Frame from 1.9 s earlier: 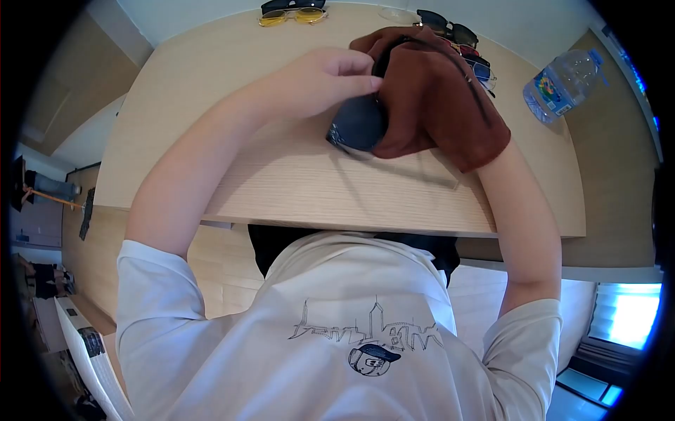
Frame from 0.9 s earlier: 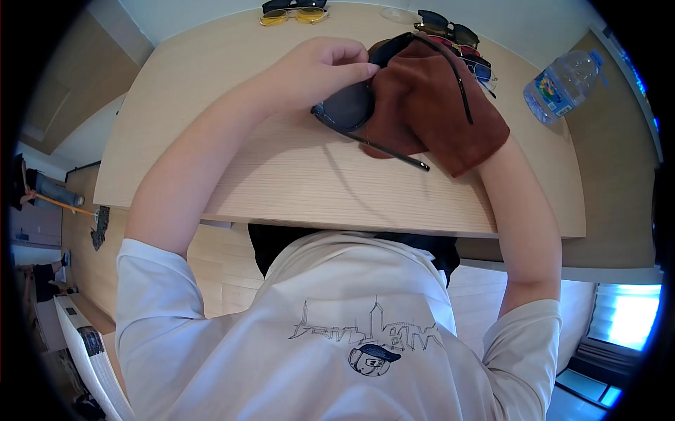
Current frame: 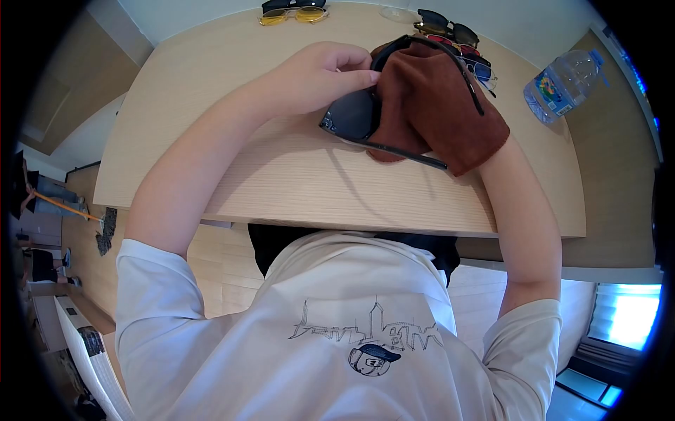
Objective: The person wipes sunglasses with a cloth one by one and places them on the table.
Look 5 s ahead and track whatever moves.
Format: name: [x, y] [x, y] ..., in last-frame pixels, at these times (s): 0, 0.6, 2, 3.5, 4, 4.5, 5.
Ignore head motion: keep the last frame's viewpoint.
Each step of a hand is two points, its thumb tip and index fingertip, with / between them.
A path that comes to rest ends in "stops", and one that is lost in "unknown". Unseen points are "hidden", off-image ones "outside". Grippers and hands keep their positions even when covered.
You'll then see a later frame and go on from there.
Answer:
right hand: [403, 98]/[397, 82] [393, 117]/[393, 95] [400, 107]/[401, 84] [400, 121]/[403, 101] [403, 93]/[399, 82] [400, 113]/[396, 99] [402, 124]/[408, 105]

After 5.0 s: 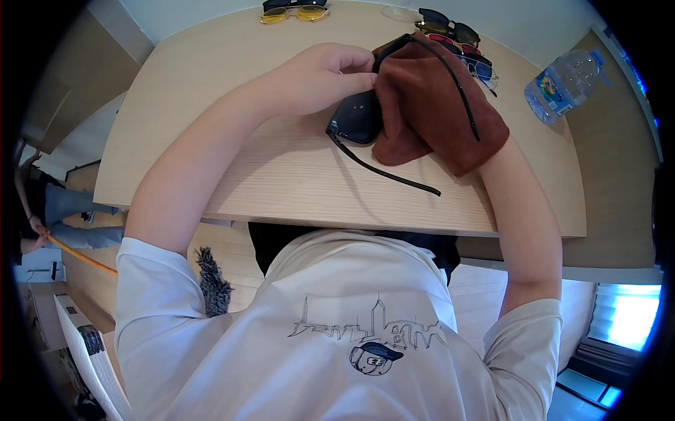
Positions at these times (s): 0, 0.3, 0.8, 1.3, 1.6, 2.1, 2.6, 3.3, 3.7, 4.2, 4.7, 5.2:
black sunglasses: [371, 92] [371, 92] [362, 69] [355, 62] [356, 65] [356, 67] [363, 73] [376, 62] [355, 35] [356, 32] [371, 41] [380, 49]
brown cleaning cloth: [438, 104] [437, 104] [440, 98] [454, 86] [445, 96] [444, 96] [441, 101] [443, 95] [438, 102] stops
left hand: [374, 80]/[358, 89] [373, 79]/[356, 88] [367, 61]/[344, 73] [357, 55]/[342, 66] [355, 58]/[339, 68] [357, 60]/[336, 71] [366, 66]/[343, 75] [371, 77]/[364, 68] [357, 31]/[351, 35] [363, 33]/[352, 37] [371, 54]/[364, 41] [364, 57]/[378, 48]
right hand: [400, 124]/[407, 105] [398, 108]/[396, 92] [407, 84]/[407, 80] [427, 49]/[417, 47] [408, 61]/[391, 60] [396, 86]/[384, 69] [402, 129]/[402, 102] [396, 97]/[399, 78] [395, 117]/[405, 93] [398, 127]/[401, 101] [393, 129]/[394, 97] [393, 122]/[401, 98]

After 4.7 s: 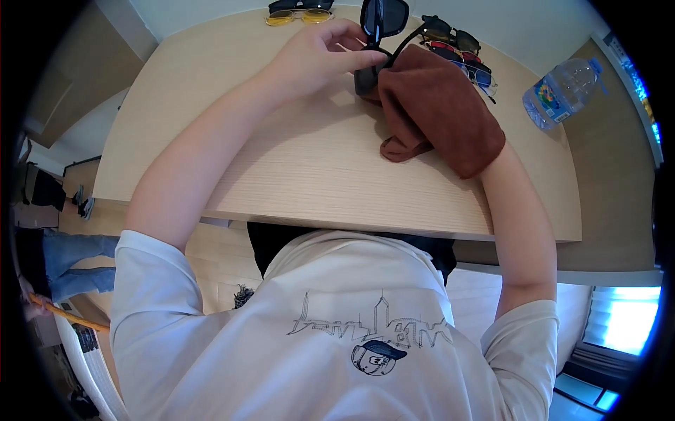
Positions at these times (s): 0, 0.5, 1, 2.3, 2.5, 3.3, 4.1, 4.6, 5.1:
black sunglasses: [377, 46] [387, 54] [382, 52] [374, 73] [366, 68] [410, 58] [499, 106] [487, 99] [479, 104]
brown cleaning cloth: [437, 108] [437, 108] [438, 104] [465, 94] [469, 91] [424, 159] [422, 165] [414, 165] [417, 165]
left hand: [377, 59]/[369, 46] [370, 62]/[382, 53] [367, 61]/[372, 51] [368, 83]/[381, 52] [362, 76]/[372, 48] [384, 61]/[394, 33] [480, 109]/[469, 85] [478, 97]/[467, 74] [345, 24]/[341, 17]
right hand: [396, 132]/[398, 102] [395, 125]/[404, 103] [395, 114]/[404, 97] [434, 71]/[436, 82] [454, 56]/[434, 68] [395, 194]/[402, 187] [421, 196]/[423, 189] [411, 193]/[408, 186] [393, 195]/[400, 195]

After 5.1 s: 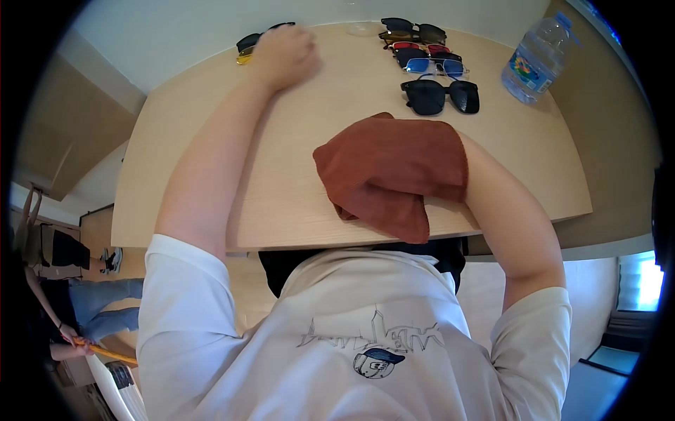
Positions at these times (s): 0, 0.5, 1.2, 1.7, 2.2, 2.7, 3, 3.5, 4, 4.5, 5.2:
brown cleaning cloth: [391, 171] [401, 163] [399, 155] [397, 143] [399, 124] [397, 126] [396, 126] [393, 127] [393, 124] [393, 127] [385, 115]
yellow-lens sunglasses: [245, 59] [273, 56] [276, 82] [272, 82] [298, 104] [297, 118] [296, 93] [327, 93] [319, 77] [316, 73] [306, 73]
left hand: [312, 50]/[307, 44] [267, 52]/[273, 45] [273, 91]/[266, 86] [269, 93]/[261, 89] [292, 87]/[285, 93] [292, 108]/[291, 108] [291, 88]/[287, 93] [316, 93]/[316, 94] [311, 75]/[310, 76] [310, 70]/[313, 70] [292, 60]/[298, 62]
right hand: [375, 204]/[380, 202] [375, 192]/[377, 191] [370, 181]/[371, 175] [364, 170]/[361, 168] [359, 131]/[352, 126] [360, 132]/[349, 128] [355, 122]/[344, 116] [358, 134]/[343, 130] [361, 136]/[354, 130] [359, 140]/[351, 134] [351, 126]/[354, 122]

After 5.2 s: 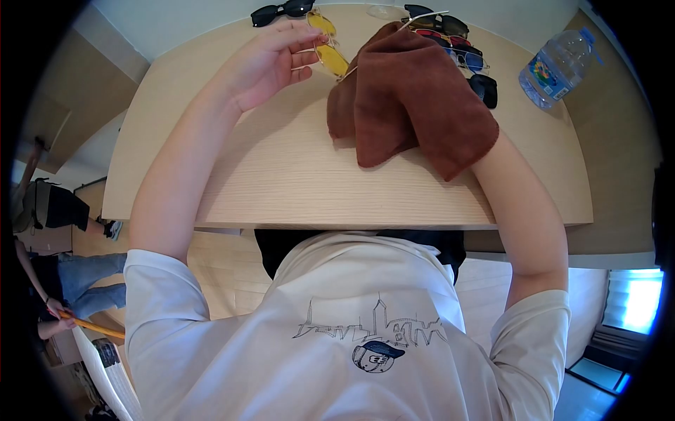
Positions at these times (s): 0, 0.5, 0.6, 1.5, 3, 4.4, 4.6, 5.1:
brown cleaning cloth: [410, 98] [430, 84] [431, 84] [457, 75] [429, 102] [418, 102] stops
yellow-lens sunglasses: [327, 43] [328, 50] [327, 50] [317, 43] [331, 59] [328, 59] [352, 82] [352, 92]
left hand: [311, 30]/[316, 32] [311, 37]/[320, 41] [310, 39]/[314, 44] [297, 26]/[310, 34] [330, 50]/[325, 58] [314, 29]/[316, 39] [349, 75]/[337, 80] [352, 91]/[341, 91]
right hand: [371, 105]/[375, 101] [388, 108]/[367, 86] [386, 120]/[367, 95] [407, 65]/[419, 80] [394, 66]/[383, 82] [373, 98]/[369, 84] [379, 95]/[366, 77] [370, 107]/[365, 102]

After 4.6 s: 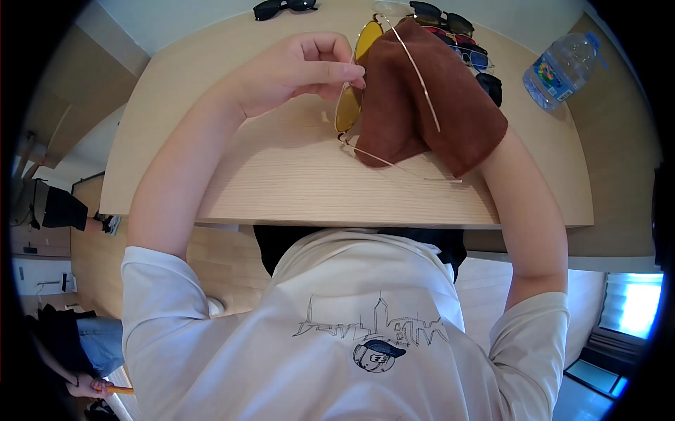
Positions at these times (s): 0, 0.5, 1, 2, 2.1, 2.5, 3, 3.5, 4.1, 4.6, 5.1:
yellow-lens sunglasses: [358, 76] [358, 87] [351, 78] [362, 82] [360, 81] [361, 87] [362, 93] [359, 91] [356, 91] [352, 85] [352, 84]
left hand: [355, 69]/[342, 73] [358, 86]/[346, 85] [357, 71]/[348, 74] [357, 73]/[363, 85] [357, 73]/[363, 87] [362, 87]/[364, 93] [366, 94]/[362, 101] [359, 87]/[361, 96] [363, 87]/[360, 96] [354, 83]/[353, 92] [359, 81]/[360, 86]
right hand: [386, 90]/[372, 71] [376, 102]/[371, 97] [377, 104]/[371, 72] [387, 86]/[379, 66] [386, 83]/[375, 68] [388, 103]/[374, 87] [389, 128]/[376, 99] [386, 112]/[386, 83] [381, 110]/[375, 97] [384, 113]/[373, 102] [384, 95]/[378, 84]

